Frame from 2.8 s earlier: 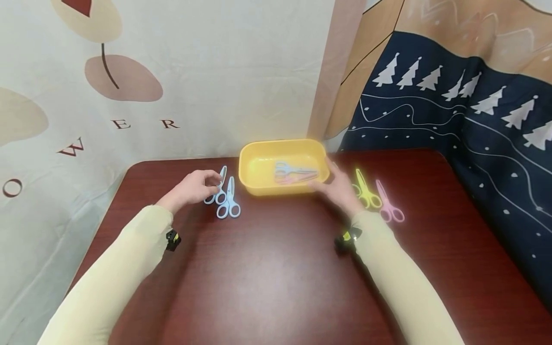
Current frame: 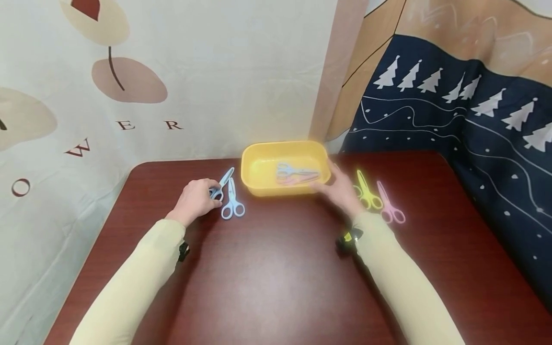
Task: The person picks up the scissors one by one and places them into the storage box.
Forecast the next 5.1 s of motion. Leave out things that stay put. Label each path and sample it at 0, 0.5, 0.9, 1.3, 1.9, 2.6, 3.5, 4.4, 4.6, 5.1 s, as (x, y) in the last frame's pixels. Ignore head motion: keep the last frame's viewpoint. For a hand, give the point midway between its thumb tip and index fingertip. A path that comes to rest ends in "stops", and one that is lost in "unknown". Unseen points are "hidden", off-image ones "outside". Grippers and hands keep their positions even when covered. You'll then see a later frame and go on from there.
light blue scissors: (220, 186) (217, 185) (215, 183) (213, 183) (209, 181) (208, 179) (210, 171) (219, 156) (225, 154) (236, 150)
left hand: (212, 196) (208, 190) (205, 188) (200, 187) (191, 182) (190, 175) (191, 165) (201, 149) (207, 146) (217, 141)

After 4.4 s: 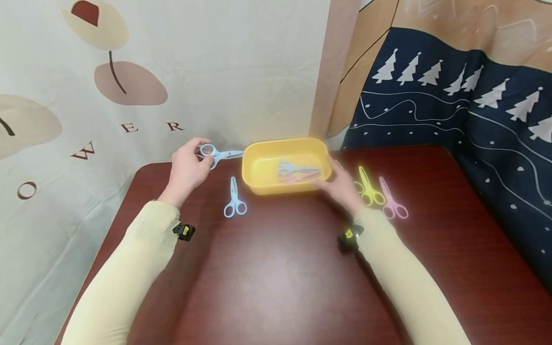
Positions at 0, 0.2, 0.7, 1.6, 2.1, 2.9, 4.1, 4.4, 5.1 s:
light blue scissors: (219, 155) (225, 153) (235, 149) (251, 144) (263, 142) (280, 144) (289, 145) (290, 146) (291, 152)
left hand: (202, 149) (207, 146) (217, 141) (234, 134) (247, 132) (266, 134) (276, 137) (277, 138) (276, 150)

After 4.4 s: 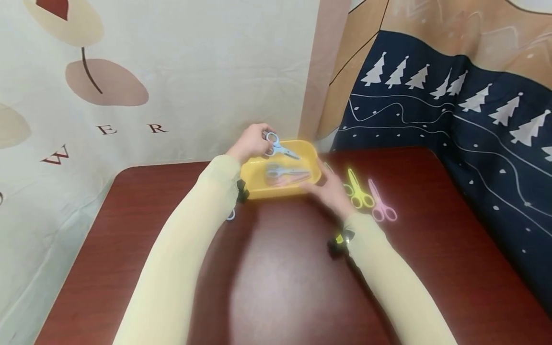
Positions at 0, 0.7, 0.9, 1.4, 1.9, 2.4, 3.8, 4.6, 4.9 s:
light blue scissors: (279, 149) (280, 155) (281, 158) (281, 164) stops
left hand: (266, 140) (264, 152) (264, 156) (262, 158) (260, 156) (257, 154) (230, 157) (213, 174) (211, 180)

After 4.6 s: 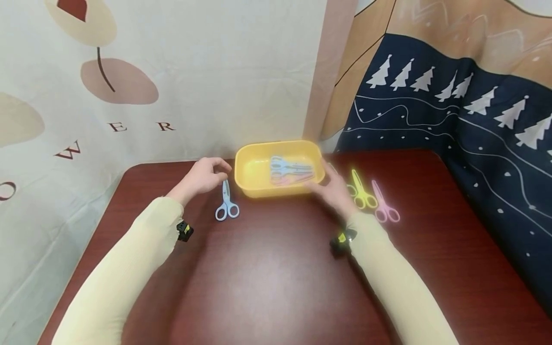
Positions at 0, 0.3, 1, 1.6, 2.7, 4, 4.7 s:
light blue scissors: (227, 201) (227, 201) (227, 201) (227, 201) (219, 200) (213, 203) (208, 198)
left hand: (219, 172) (218, 178) (217, 186) (222, 199) (226, 211) (221, 213) (209, 205)

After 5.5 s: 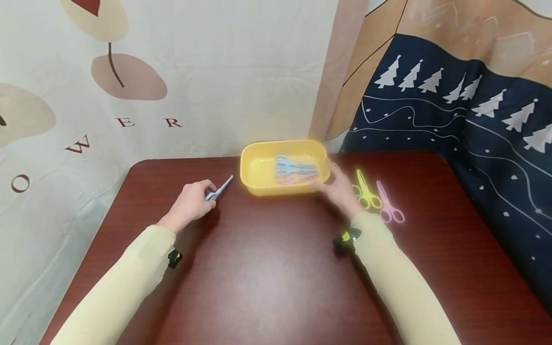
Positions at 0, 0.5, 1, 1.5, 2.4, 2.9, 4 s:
light blue scissors: (217, 192) (215, 189) (212, 185) (208, 178) (219, 161) (231, 156) (258, 156)
left hand: (205, 197) (201, 190) (196, 181) (192, 172) (202, 153) (214, 149) (242, 146)

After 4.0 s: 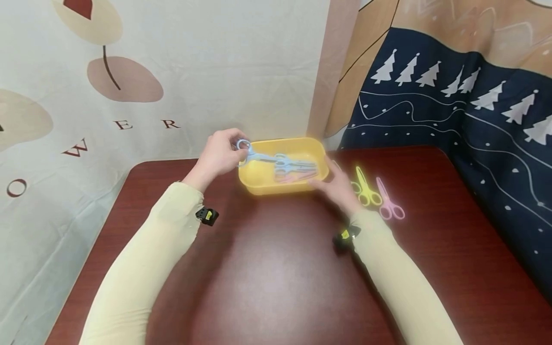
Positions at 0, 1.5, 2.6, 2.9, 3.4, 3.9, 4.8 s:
light blue scissors: (254, 155) (274, 156) (276, 163) (276, 166) (277, 171) (278, 174) (280, 177)
left hand: (239, 146) (264, 146) (264, 158) (262, 161) (264, 163) (260, 165) (252, 153)

